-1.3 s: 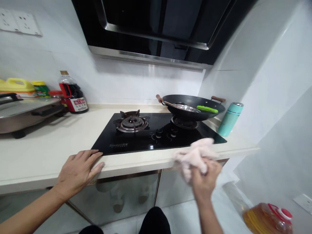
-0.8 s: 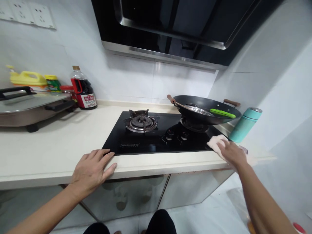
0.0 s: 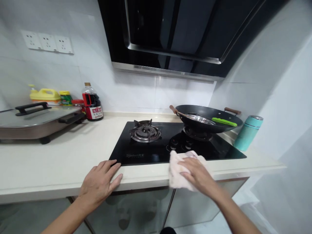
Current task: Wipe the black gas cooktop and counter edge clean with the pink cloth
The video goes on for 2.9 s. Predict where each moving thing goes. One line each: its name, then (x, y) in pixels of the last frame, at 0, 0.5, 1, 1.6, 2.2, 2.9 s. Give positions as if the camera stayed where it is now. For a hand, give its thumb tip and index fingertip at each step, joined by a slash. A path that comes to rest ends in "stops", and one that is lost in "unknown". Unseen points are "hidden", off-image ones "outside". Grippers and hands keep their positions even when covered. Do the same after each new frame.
pink cloth: (184, 170) (200, 143) (204, 149) (173, 137) (176, 140) (171, 135)
right hand: (182, 172)/(177, 165) (199, 137)/(202, 139) (207, 152)/(209, 148) (173, 136)/(177, 136) (181, 141)/(183, 144) (174, 139)/(176, 138)

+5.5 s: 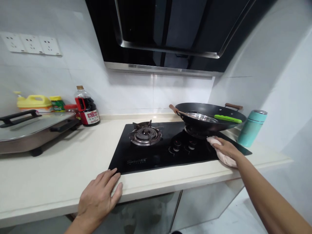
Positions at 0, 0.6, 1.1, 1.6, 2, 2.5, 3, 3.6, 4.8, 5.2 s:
pink cloth: (222, 152) (195, 166) (187, 151) (175, 135) (166, 140) (155, 157) (171, 159) (209, 147) (184, 145) (186, 157)
left hand: (119, 181)/(119, 174) (119, 182)/(119, 175) (119, 183)/(119, 176) (118, 184)/(119, 179) stops
right hand: (210, 144)/(210, 138) (190, 156)/(189, 152) (180, 141)/(181, 142) (172, 132)/(172, 131) (165, 140)/(160, 138) (154, 165)/(145, 165) (169, 162)/(168, 158) (197, 140)/(199, 139) (179, 135)/(178, 133) (183, 141)/(183, 145)

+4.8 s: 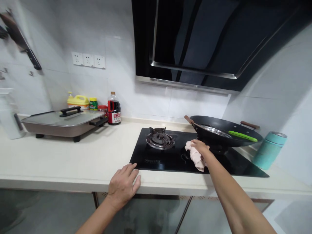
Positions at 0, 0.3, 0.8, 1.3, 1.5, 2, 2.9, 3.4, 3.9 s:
pink cloth: (196, 155) (198, 166) (205, 183) (195, 177) (192, 175) (149, 179) (185, 177) (108, 164) (138, 187)
left hand: (137, 175)/(138, 173) (138, 175)/(139, 173) (138, 176)/(139, 173) (138, 175)/(139, 173) (139, 176)/(140, 173) (145, 173)/(143, 160) (196, 182)/(192, 171) (115, 160)/(115, 155) (136, 189)/(140, 179)
right hand: (192, 144)/(191, 143) (196, 150)/(196, 154) (208, 177)/(204, 168) unknown

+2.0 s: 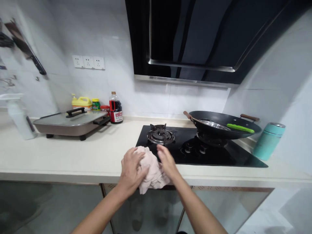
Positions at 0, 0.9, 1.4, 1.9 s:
pink cloth: (150, 170) (184, 168) (113, 158) (141, 178)
left hand: (146, 164)/(144, 153) (194, 172)/(191, 163) (118, 155)/(118, 150) (139, 179)/(142, 170)
right hand: (159, 152)/(156, 147) (214, 162)/(214, 161) stops

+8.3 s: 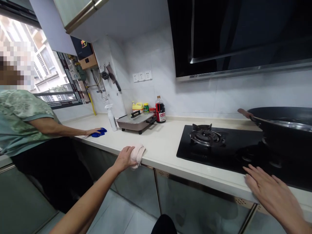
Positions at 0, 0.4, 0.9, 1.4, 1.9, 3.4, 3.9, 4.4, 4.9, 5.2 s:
pink cloth: (136, 155) (167, 166) (228, 184) (218, 182) (208, 174) outside outside outside outside outside
left hand: (136, 163)/(136, 149) (171, 178)/(169, 160) (246, 207)/(234, 175) (189, 160)/(190, 156) (185, 153)/(183, 151) (188, 155)/(184, 151) stops
right hand: (249, 182)/(245, 170) (246, 180)/(244, 169) (258, 178)/(248, 168) (204, 185)/(206, 167) (199, 184)/(202, 166) outside outside outside outside outside/(311, 165)

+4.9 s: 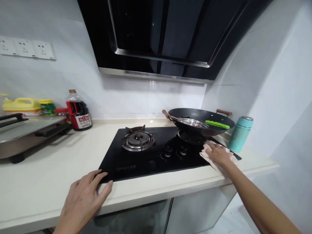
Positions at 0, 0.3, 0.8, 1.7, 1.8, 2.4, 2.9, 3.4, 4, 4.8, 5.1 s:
pink cloth: (215, 156) (207, 160) (201, 159) (185, 172) (183, 174) (154, 159) (164, 143) (174, 145) (173, 143) (183, 142) (200, 154)
left hand: (110, 181)/(106, 175) (110, 183)/(107, 175) (108, 182)/(107, 175) (108, 184)/(108, 176) (108, 184)/(108, 176) (106, 187)/(107, 178) (106, 187)/(107, 179) (106, 185)/(106, 178) stops
right hand: (207, 149)/(205, 146) (199, 152)/(198, 149) (193, 153)/(190, 149) (174, 163)/(174, 161) (170, 166)/(171, 165) (150, 146)/(151, 145) (163, 140)/(161, 138) (169, 149)/(169, 142) (175, 149)/(169, 140) (182, 144)/(182, 137) (199, 155)/(198, 149)

